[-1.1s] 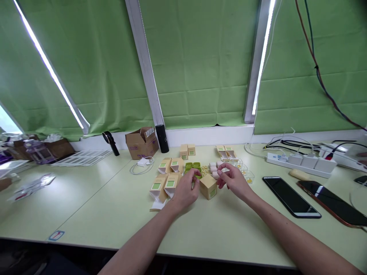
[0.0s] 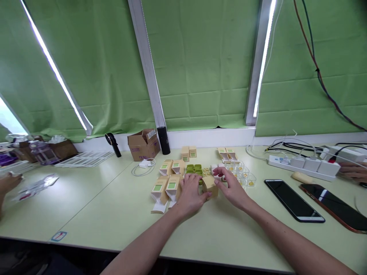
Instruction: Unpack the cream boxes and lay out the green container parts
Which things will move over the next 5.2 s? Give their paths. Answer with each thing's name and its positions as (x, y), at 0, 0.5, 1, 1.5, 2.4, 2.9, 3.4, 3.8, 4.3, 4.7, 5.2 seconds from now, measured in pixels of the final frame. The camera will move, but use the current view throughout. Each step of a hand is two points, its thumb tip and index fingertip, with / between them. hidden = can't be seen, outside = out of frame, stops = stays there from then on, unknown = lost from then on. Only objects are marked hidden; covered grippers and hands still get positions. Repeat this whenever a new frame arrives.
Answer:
cream cardboard box with green label: (210, 186) (208, 179) (205, 177) (209, 180) (207, 181) (207, 179) (204, 181) (206, 184) (205, 182) (204, 178) (203, 177)
green container lid: hidden hidden hidden hidden hidden (207, 180) (207, 180) (210, 179) (213, 177) (221, 178) (214, 193)
left hand: (211, 194)/(205, 181) (208, 187)/(206, 176) (205, 186)/(209, 180) (208, 189)/(207, 177) (206, 186)/(206, 175) (206, 188)/(204, 170) (204, 187)/(203, 170) (207, 190)/(209, 173) (204, 187)/(205, 170) (201, 184)/(204, 168) (202, 185)/(210, 171)
right hand: (217, 180)/(214, 174) (213, 183)/(215, 171) (215, 188)/(213, 175) (221, 180)/(220, 172) (221, 177)/(214, 173) (221, 177)/(215, 175) (218, 185)/(211, 182) (213, 181)/(214, 185) (218, 172)/(218, 173) (224, 167)/(224, 172) (208, 182)/(214, 187)

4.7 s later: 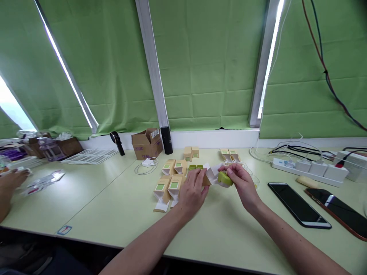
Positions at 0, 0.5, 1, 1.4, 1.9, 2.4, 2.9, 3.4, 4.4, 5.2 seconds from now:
cream cardboard box with green label: (207, 178) (206, 178) (201, 173) (200, 172) (198, 166) (198, 169) (200, 171) (205, 176) (213, 168) (211, 161)
green container lid: (224, 179) (217, 193) (229, 190) (226, 201) (222, 188) (221, 189) stops
clear plastic container base: hidden hidden (216, 181) (219, 194) (221, 197) stops
left hand: (204, 184)/(207, 168) (205, 185)/(213, 172) (197, 179)/(201, 164) (197, 178)/(199, 162) (197, 174)/(192, 159) (195, 171)/(196, 164) (195, 172)/(199, 166) (200, 175)/(205, 168) (212, 178)/(209, 164) (211, 170)/(207, 159)
right hand: (227, 168)/(227, 173) (212, 182)/(217, 187) (223, 182)/(227, 186) (228, 192)/(227, 196) (219, 180)/(220, 183) (219, 183)/(218, 186) (218, 183)/(215, 182) (214, 178)/(209, 175) (218, 166)/(217, 168) (214, 162)/(215, 162)

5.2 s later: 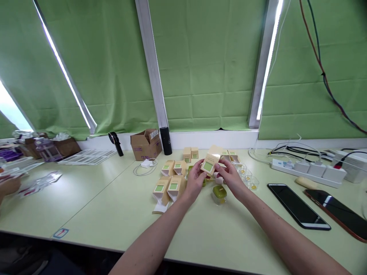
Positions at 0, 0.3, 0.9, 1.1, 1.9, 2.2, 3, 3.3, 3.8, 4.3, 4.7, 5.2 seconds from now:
cream cardboard box with green label: (210, 162) (210, 164) (211, 164) (212, 165) (212, 165) (211, 165) (217, 165) (217, 167) (215, 166) (212, 167) (213, 166) (202, 150)
left hand: (210, 171)/(206, 160) (209, 174)/(207, 162) (210, 177)/(205, 162) (211, 176)/(205, 164) (205, 170)/(206, 164) (211, 174)/(206, 164) (208, 173)/(207, 164) (209, 172)/(208, 169) unknown
right hand: (214, 163)/(214, 163) (213, 167)/(212, 165) (216, 164)/(213, 168) (217, 164)/(214, 167) (217, 163)/(216, 166) (217, 164)/(212, 168) (218, 162)/(217, 163) (217, 165)/(217, 163) (216, 164)/(217, 162) (226, 160)/(226, 159) (227, 178)/(229, 171) (225, 177)/(229, 180)

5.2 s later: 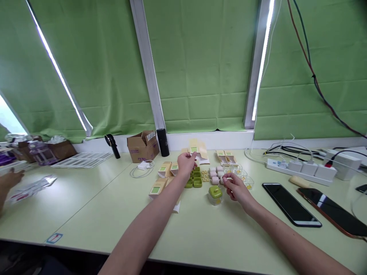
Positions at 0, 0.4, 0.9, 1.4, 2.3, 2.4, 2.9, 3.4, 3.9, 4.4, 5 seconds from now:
cream cardboard box with green label: (198, 151) (204, 151) (210, 158) stops
green container lid: (215, 192) (215, 192) (215, 192) (215, 192) (216, 191) (216, 191) (214, 190) (213, 190) (209, 187) (195, 176) (196, 177)
clear plastic container base: (215, 200) (215, 200) (215, 200) (215, 200) (215, 199) (215, 199) (214, 198) (212, 199) (212, 197) (216, 189) (219, 180)
left hand: (196, 152)/(194, 158) (205, 150)/(205, 155) (207, 161)/(207, 157) (214, 162)/(213, 157) (205, 174)/(210, 170) (201, 173)/(206, 171) (211, 194)/(214, 189) (210, 189)/(212, 187) (206, 184)/(208, 184) (194, 170)/(192, 173) (195, 171)/(194, 174)
right hand: (220, 178)/(224, 180) (221, 177)/(224, 179) (220, 175)/(223, 177) (221, 176)/(222, 178) (226, 194)/(219, 181) (227, 197)/(217, 182) (217, 200)/(212, 188) (215, 202)/(211, 188) (212, 202)/(212, 188) (219, 194)/(216, 178) (219, 184)/(220, 174)

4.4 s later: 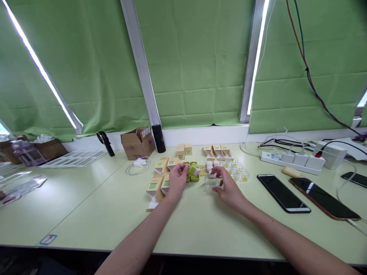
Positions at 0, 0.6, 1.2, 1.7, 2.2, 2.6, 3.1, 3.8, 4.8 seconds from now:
green container lid: (192, 171) (193, 172) (193, 172) (194, 170) (194, 171) (194, 171) (194, 175) (207, 166) (205, 170)
clear plastic container base: (213, 183) (215, 173) (223, 168) (246, 174) (246, 183) stops
pale pink cylindrical insert: (197, 172) (197, 173) (197, 172) (198, 172) (198, 173) (199, 173) (198, 173) hidden (211, 171)
left hand: (191, 164)/(189, 168) (192, 166)/(190, 169) (191, 165)/(189, 168) (192, 165)/(191, 168) (193, 165)/(190, 168) (194, 166)/(191, 169) (195, 175)/(194, 175) (191, 159)/(191, 168) (203, 170)/(203, 166)
right hand: (215, 188)/(212, 172) (216, 177)/(217, 168) (226, 168)/(224, 163) (252, 178)/(253, 180) (257, 188)/(253, 188) (253, 182)/(251, 169) (205, 177)/(195, 169) (212, 166)/(208, 167) (208, 175)/(211, 167)

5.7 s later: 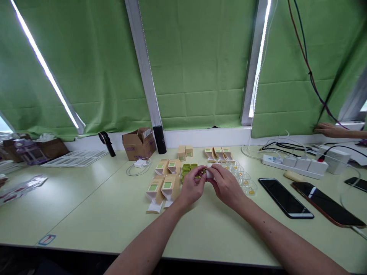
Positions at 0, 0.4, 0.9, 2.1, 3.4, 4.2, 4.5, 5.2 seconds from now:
pale pink cylindrical insert: (209, 174) (207, 174) (211, 172) (225, 160) (221, 179) (222, 182) (222, 182) hidden
left hand: (208, 175)/(208, 169) (206, 175)/(208, 170) (209, 179)/(208, 168) (201, 169)/(198, 162) (200, 169)/(196, 162) (201, 169)/(196, 162) (200, 168)/(196, 162) (202, 171)/(197, 163)
right hand: (210, 178)/(205, 169) (210, 177)/(203, 171) (212, 176)/(208, 169) (229, 157)/(226, 158) (230, 182)/(223, 180) (233, 184)/(224, 180) (231, 184)/(223, 180) (215, 179)/(212, 167)

